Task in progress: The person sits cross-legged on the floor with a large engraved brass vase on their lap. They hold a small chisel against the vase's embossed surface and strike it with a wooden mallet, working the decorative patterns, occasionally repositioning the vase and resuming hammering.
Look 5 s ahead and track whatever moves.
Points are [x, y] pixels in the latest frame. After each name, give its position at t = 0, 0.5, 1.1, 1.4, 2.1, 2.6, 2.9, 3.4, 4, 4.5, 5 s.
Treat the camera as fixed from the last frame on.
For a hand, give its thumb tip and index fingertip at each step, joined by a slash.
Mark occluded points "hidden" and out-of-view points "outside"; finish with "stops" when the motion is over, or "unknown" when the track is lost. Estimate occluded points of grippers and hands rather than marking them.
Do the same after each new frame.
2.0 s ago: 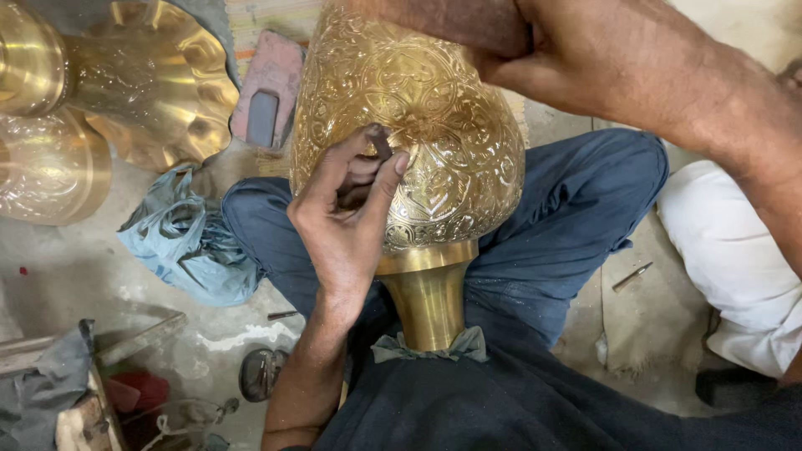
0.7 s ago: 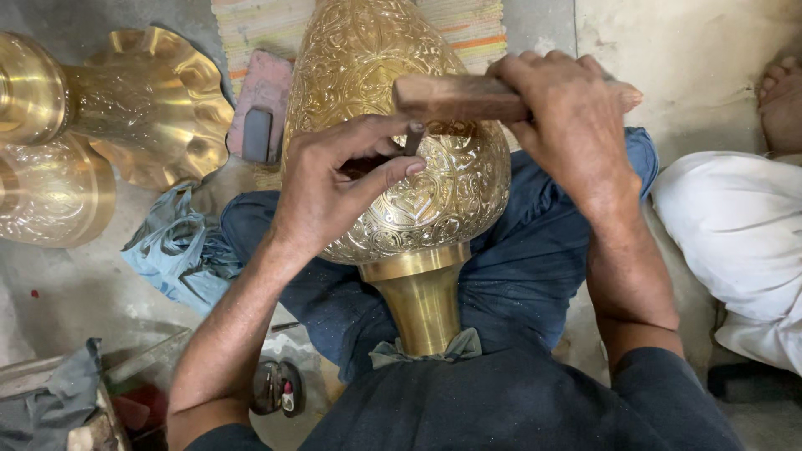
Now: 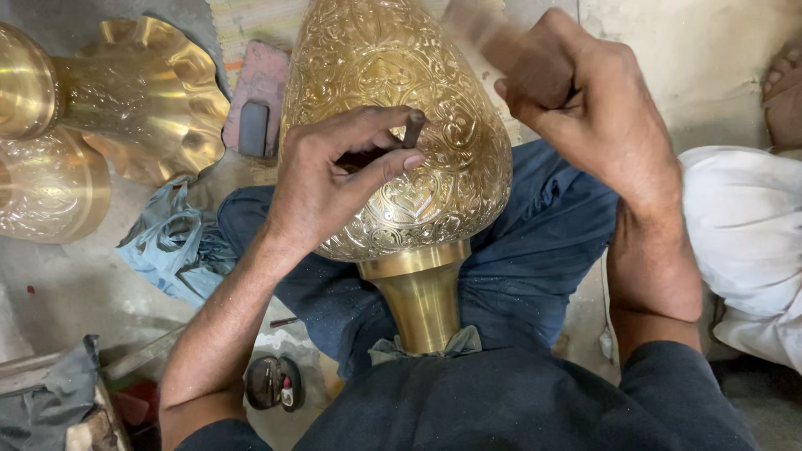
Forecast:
small metal chisel: [412, 130] [413, 131] [413, 131] [410, 137] [412, 130] [411, 138] [413, 131] [414, 132] [411, 130] [411, 133] [405, 146]
wooden mallet stick: [520, 53] [495, 75] [509, 51] [487, 98] [500, 69] [486, 98] [495, 78] [521, 52] [504, 76] [501, 70] [492, 104]
right hand: [515, 103]/[538, 69] [523, 105]/[526, 65] [500, 97]/[515, 53] [523, 107]/[519, 66] [510, 113]/[517, 75] [518, 105]/[518, 65] [502, 102]/[523, 64] [516, 118]/[515, 73] [504, 112]/[519, 68] [519, 123]/[524, 80] [523, 112]/[525, 76]

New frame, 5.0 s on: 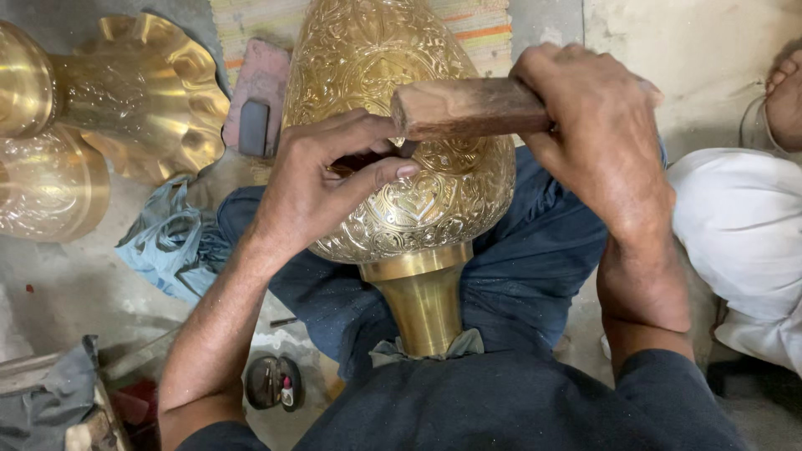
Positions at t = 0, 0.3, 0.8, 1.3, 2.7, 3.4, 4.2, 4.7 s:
small metal chisel: [407, 148] [403, 138] [407, 144] [420, 140] [425, 145] [424, 142] [423, 153] [438, 159]
wooden mallet stick: [495, 106] [507, 105] [498, 98] [526, 96] [552, 77] [583, 83] [511, 136] [537, 144]
left hand: [406, 168]/[409, 128] [402, 170]/[399, 129] [413, 173]/[411, 136] [415, 172]/[418, 131] [420, 176]/[424, 136] [416, 171]/[420, 133] [418, 178]/[426, 139] [425, 185]/[439, 143]
right hand: [527, 115]/[530, 79] [510, 123]/[530, 90] [516, 133]/[524, 97] [537, 125]/[547, 82] [531, 150]/[542, 106] [531, 127]/[547, 111] [535, 142]/[548, 121] [531, 143]/[553, 126]

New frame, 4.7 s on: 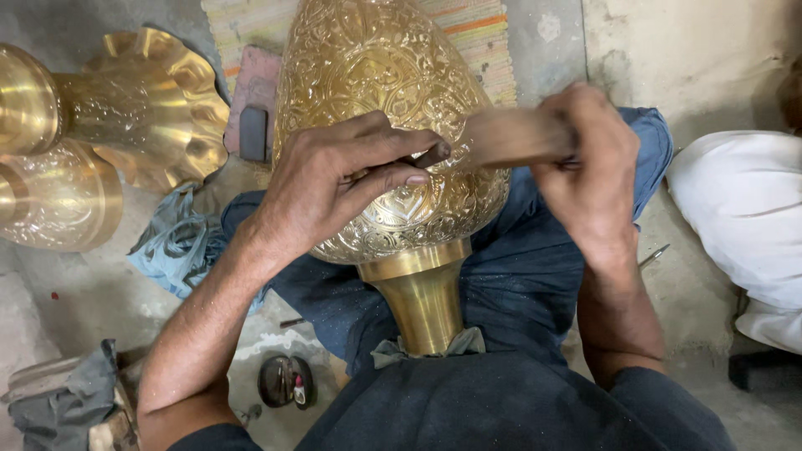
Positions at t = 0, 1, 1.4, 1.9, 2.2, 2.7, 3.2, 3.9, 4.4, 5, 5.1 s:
small metal chisel: [430, 157] [435, 158] [256, 154] [213, 161] [264, 174] [268, 179] hidden hidden hidden [255, 132] [255, 141]
wooden mallet stick: [533, 137] [520, 139] [528, 121] [561, 89] [547, 58] [534, 48] [548, 52] [522, 26] [529, 30] [516, 59] [524, 55]
left hand: [418, 183]/[430, 141] [420, 184]/[434, 144] [284, 162]/[260, 138] [233, 154]/[210, 140] [266, 153]/[276, 151] [270, 148]/[274, 142] [255, 157]/[278, 132] [287, 152]/[316, 133] [291, 150]/[320, 126] [251, 115]/[270, 112] [252, 127]/[270, 121]
right hand: [527, 136]/[548, 117] [536, 149]/[547, 122] [542, 152]/[551, 118] [522, 109]/[545, 98] [491, 32]/[487, 46] [484, 35]/[483, 26] [502, 38]/[504, 43] [470, 26]/[480, 3] [477, 32]/[484, 13] [473, 64]/[458, 55] [481, 59]/[469, 51]

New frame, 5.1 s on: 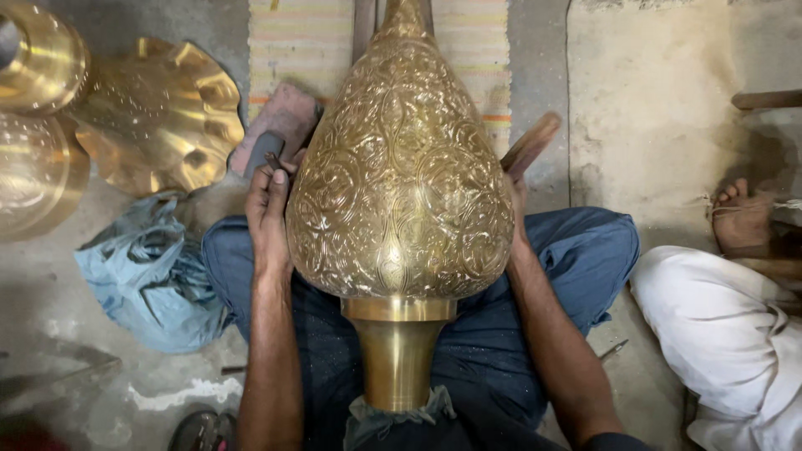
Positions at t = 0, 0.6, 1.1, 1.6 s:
small metal chisel: [276, 163] [288, 177] [291, 166] [285, 160]
wooden mallet stick: [528, 149] [534, 141] [533, 134] [527, 126]
left hand: [278, 149]/[295, 148] [292, 157]/[302, 148] [292, 134]/[310, 133] [278, 128]/[293, 111]
right hand: [492, 144]/[480, 136] [502, 146]/[490, 137] [515, 136]/[481, 133] [501, 113]/[473, 108]

